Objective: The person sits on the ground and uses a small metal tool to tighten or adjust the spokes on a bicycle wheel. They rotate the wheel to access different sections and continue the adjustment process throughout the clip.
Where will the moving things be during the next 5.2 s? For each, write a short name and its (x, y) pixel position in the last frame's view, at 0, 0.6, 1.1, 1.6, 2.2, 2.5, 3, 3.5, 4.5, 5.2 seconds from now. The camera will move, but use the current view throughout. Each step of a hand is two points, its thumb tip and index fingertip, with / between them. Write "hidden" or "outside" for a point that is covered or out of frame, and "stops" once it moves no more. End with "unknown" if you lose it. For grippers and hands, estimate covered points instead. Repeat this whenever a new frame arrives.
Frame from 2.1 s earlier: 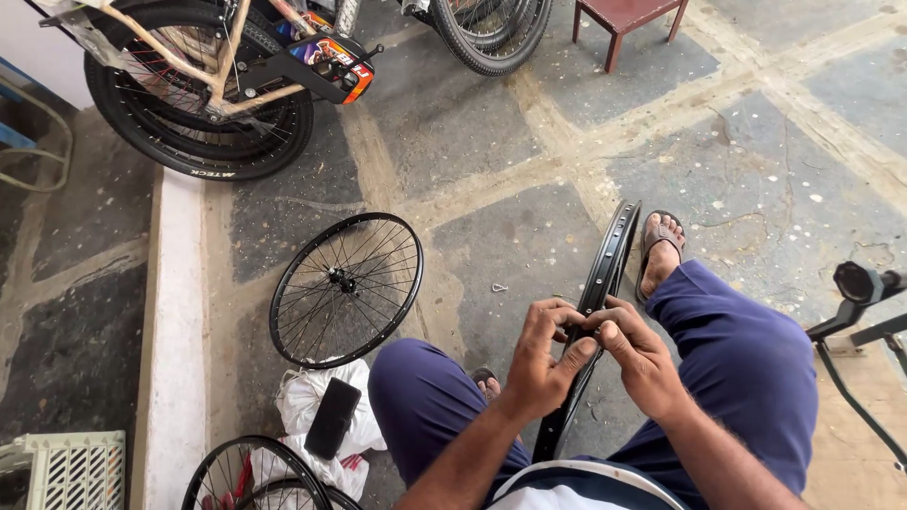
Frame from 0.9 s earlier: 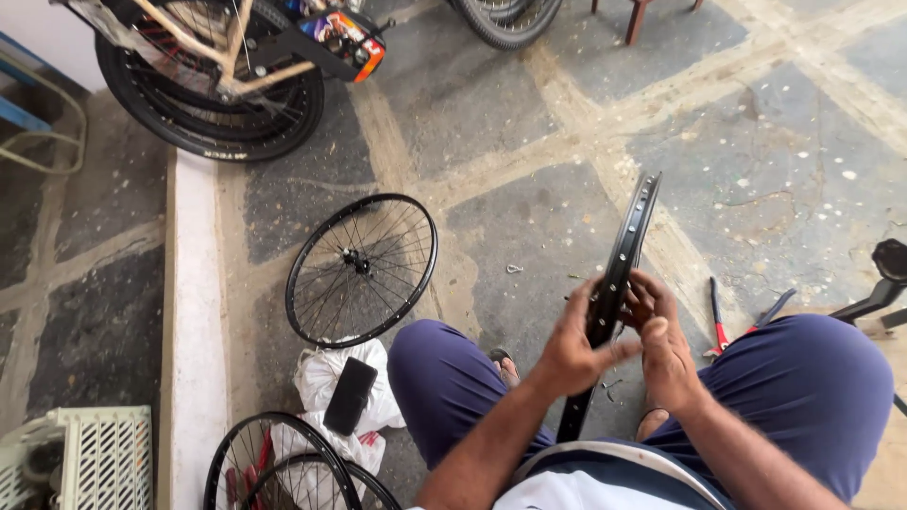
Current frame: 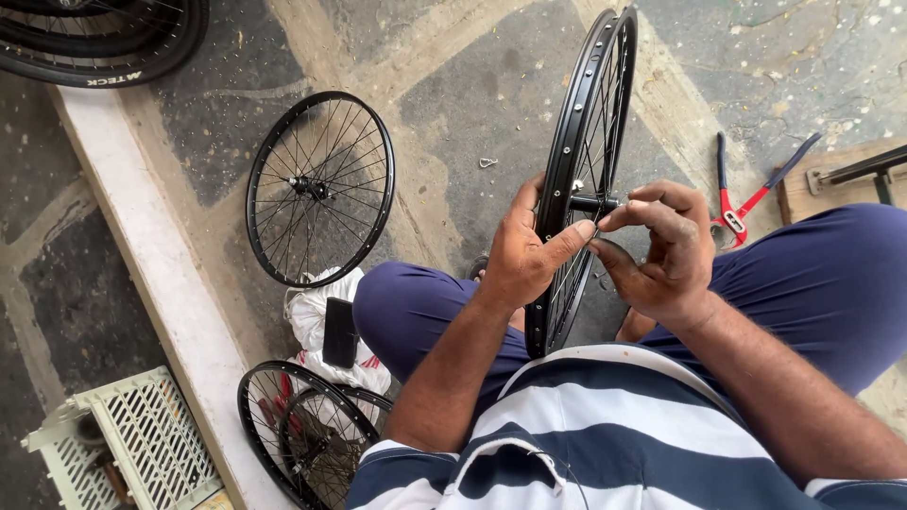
black spoked bicycle wheel: (581, 191) (581, 194) (582, 194) (583, 193) (584, 196) (583, 196) (583, 197) (581, 190) (610, 184) (623, 187)
left hand: (585, 225)/(568, 174) (585, 230)/(568, 178) (583, 231)/(564, 178) (584, 231)/(567, 181) (585, 234)/(566, 180) (586, 233)/(567, 180) (586, 231)/(570, 182) (586, 264)/(570, 211) (597, 205)/(637, 214) (601, 225)/(637, 204)
right hand: (592, 245)/(630, 208) (591, 251)/(631, 223) (591, 247)/(630, 237) (592, 247)/(627, 240) (602, 234)/(627, 224) (601, 235)/(625, 235) (600, 229)/(624, 243) (601, 235)/(600, 207) (599, 247)/(600, 203) (604, 250)/(611, 211)

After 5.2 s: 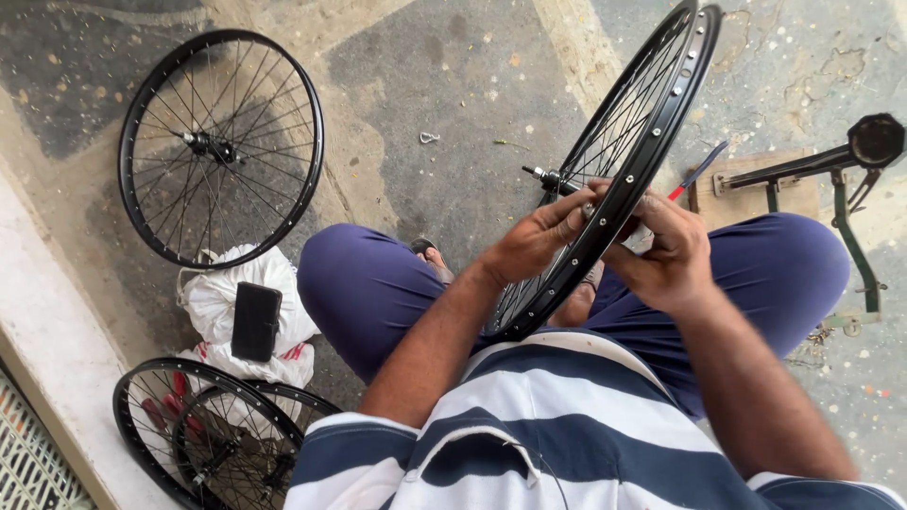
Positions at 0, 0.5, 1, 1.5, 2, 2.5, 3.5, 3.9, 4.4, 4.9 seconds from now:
black spoked bicycle wheel: (609, 177) (622, 182) (617, 185) (597, 182) (584, 175) (579, 173) (586, 171) (593, 172) stops
small metal spoke wrench: hidden (640, 235) (644, 236) hidden hidden hidden hidden (599, 217) (606, 215) (613, 211)
left hand: (579, 214)/(611, 197) (590, 214)/(615, 209) (590, 201)/(622, 207) (568, 156)/(576, 109) (562, 279)/(559, 176) (555, 282)/(530, 180) (553, 288)/(533, 186) (559, 289)/(536, 190) stops
right hand: (593, 238)/(606, 199) (594, 213)/(638, 228) (607, 246)/(603, 199) (591, 219)/(599, 199) (585, 213)/(580, 190) (591, 191)/(558, 184) (589, 227)/(561, 201) (565, 229)/(553, 202) (595, 230)/(557, 202) (553, 214)/(592, 203)

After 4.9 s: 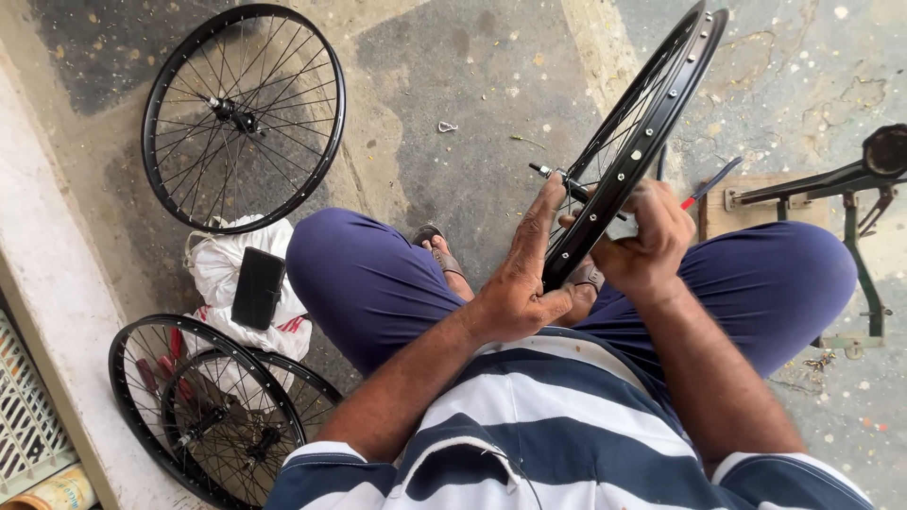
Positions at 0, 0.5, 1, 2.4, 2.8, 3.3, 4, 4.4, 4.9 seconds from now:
black spoked bicycle wheel: (614, 176) (607, 175) (599, 145) (597, 171) (572, 195) (577, 193) (572, 197) (555, 193) (575, 180)
small metal spoke wrench: (625, 217) (658, 195) (687, 177) (586, 207) (577, 206) (565, 203) (545, 205) (524, 203) hidden
left hand: (563, 296)/(552, 187) (587, 273)/(567, 177) (570, 182)/(586, 121) (573, 242)/(568, 153) (562, 233)/(552, 134) (576, 254)/(537, 153) (570, 257)/(535, 161) (544, 248)/(497, 156) (582, 254)/(531, 157)
right hand: (565, 214)/(605, 207) (595, 210)/(600, 193) (680, 188)/(691, 184) (572, 228)/(591, 206) (556, 196)/(541, 170) (547, 203)/(564, 187) (559, 210)/(551, 195) (530, 213)/(512, 182) (565, 216)/(566, 199)

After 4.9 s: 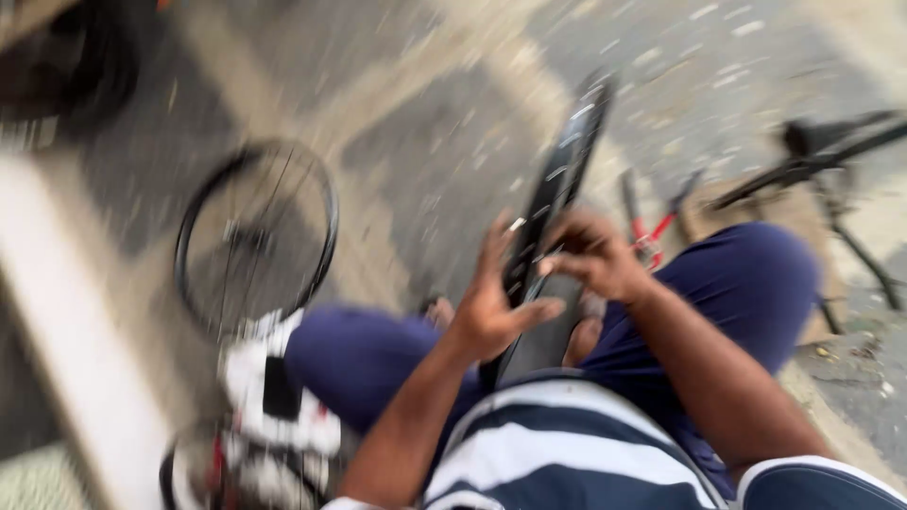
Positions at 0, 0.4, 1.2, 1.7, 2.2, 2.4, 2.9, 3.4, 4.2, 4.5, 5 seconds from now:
black spoked bicycle wheel: (546, 234) (556, 211) (557, 209) (557, 211) (555, 212) (555, 211) (564, 214) (557, 223) (567, 212) stops
small metal spoke wrench: hidden hidden (577, 252) hidden hidden hidden (550, 223) hidden hidden hidden hidden
left hand: (555, 310)/(501, 217) (564, 304)/(504, 200) (569, 308)/(505, 202) (565, 304)/(500, 205) (564, 305)/(504, 208) (566, 303)/(520, 211) (543, 335)/(527, 281) (548, 339)/(525, 283) (583, 311)/(524, 201) (580, 312)/(517, 207) (577, 315)/(513, 215)
right hand: (545, 266)/(544, 249) (562, 252)/(537, 223) (545, 243)/(563, 225) (527, 240)/(524, 214) (561, 226)/(544, 219) (569, 232)/(559, 223) (577, 230)/(571, 224) (584, 219)/(563, 222) (546, 218)/(574, 223) (554, 247)/(563, 219) (546, 230)/(573, 232)

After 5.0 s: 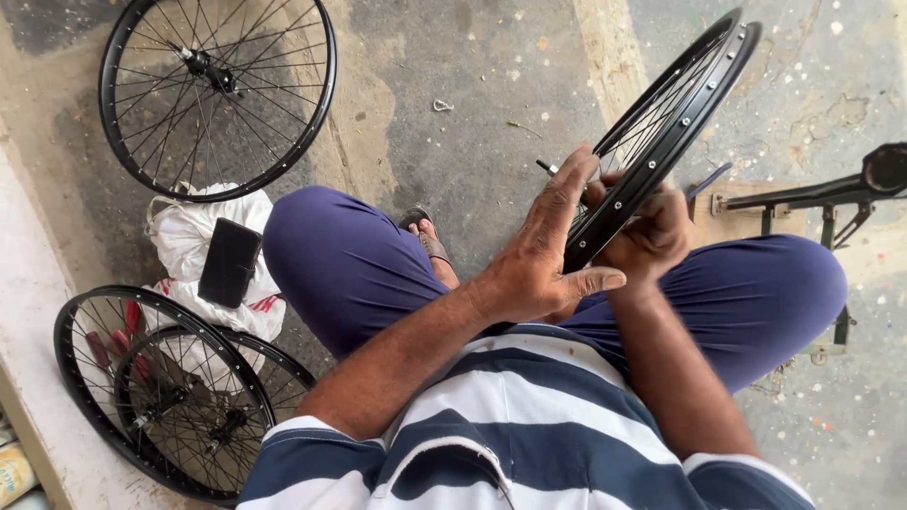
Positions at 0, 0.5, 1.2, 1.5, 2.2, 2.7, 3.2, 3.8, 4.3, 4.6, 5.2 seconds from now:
black spoked bicycle wheel: (629, 173) (630, 174) (635, 171) (635, 174) (625, 182) (631, 180) (638, 175) (637, 172) (643, 174) (650, 174) (653, 179)
right hand: (593, 188)/(628, 196) (587, 205)/(593, 188) (590, 201)/(627, 210) (629, 221)/(638, 209) (641, 195)/(635, 156) (639, 197)/(642, 179) (621, 235)/(611, 186) (640, 219)/(640, 192) (600, 200)/(635, 186) (593, 208)/(595, 195) (635, 226)/(614, 188)

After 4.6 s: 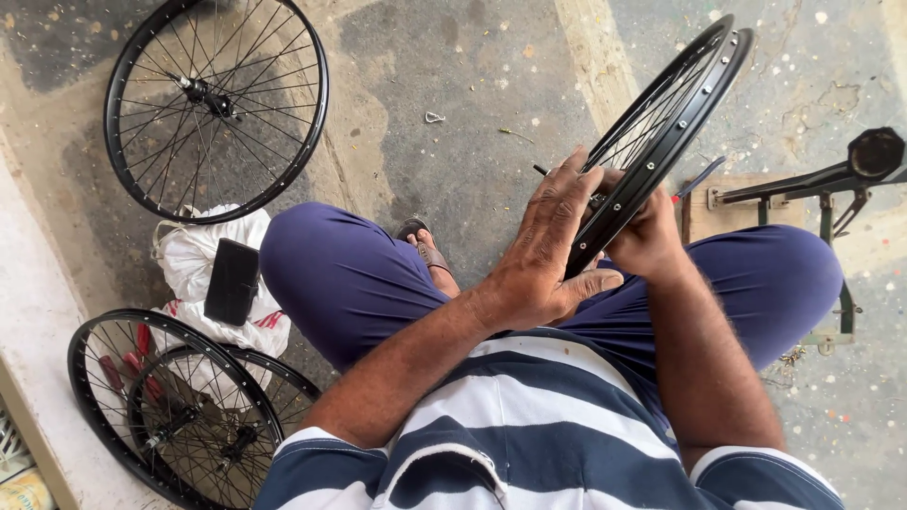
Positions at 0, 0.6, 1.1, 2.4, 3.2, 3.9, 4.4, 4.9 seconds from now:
black spoked bicycle wheel: (629, 173) (631, 177) (610, 175) (601, 177) (599, 178) (594, 178) (592, 156) (618, 146)
left hand: (618, 282)/(591, 172) (614, 280)/(585, 173) (627, 205)/(628, 91) (595, 276)/(561, 178) (589, 282)/(551, 179) (584, 274)/(547, 175) (590, 270)/(554, 168) (577, 278)/(560, 174)
right hand: (579, 208)/(579, 196) (618, 223)/(594, 188) (631, 189)/(628, 174) (583, 231)/(588, 189) (560, 198)/(587, 210) (575, 227)/(581, 207) (593, 201)/(574, 181) (579, 223)/(595, 213)

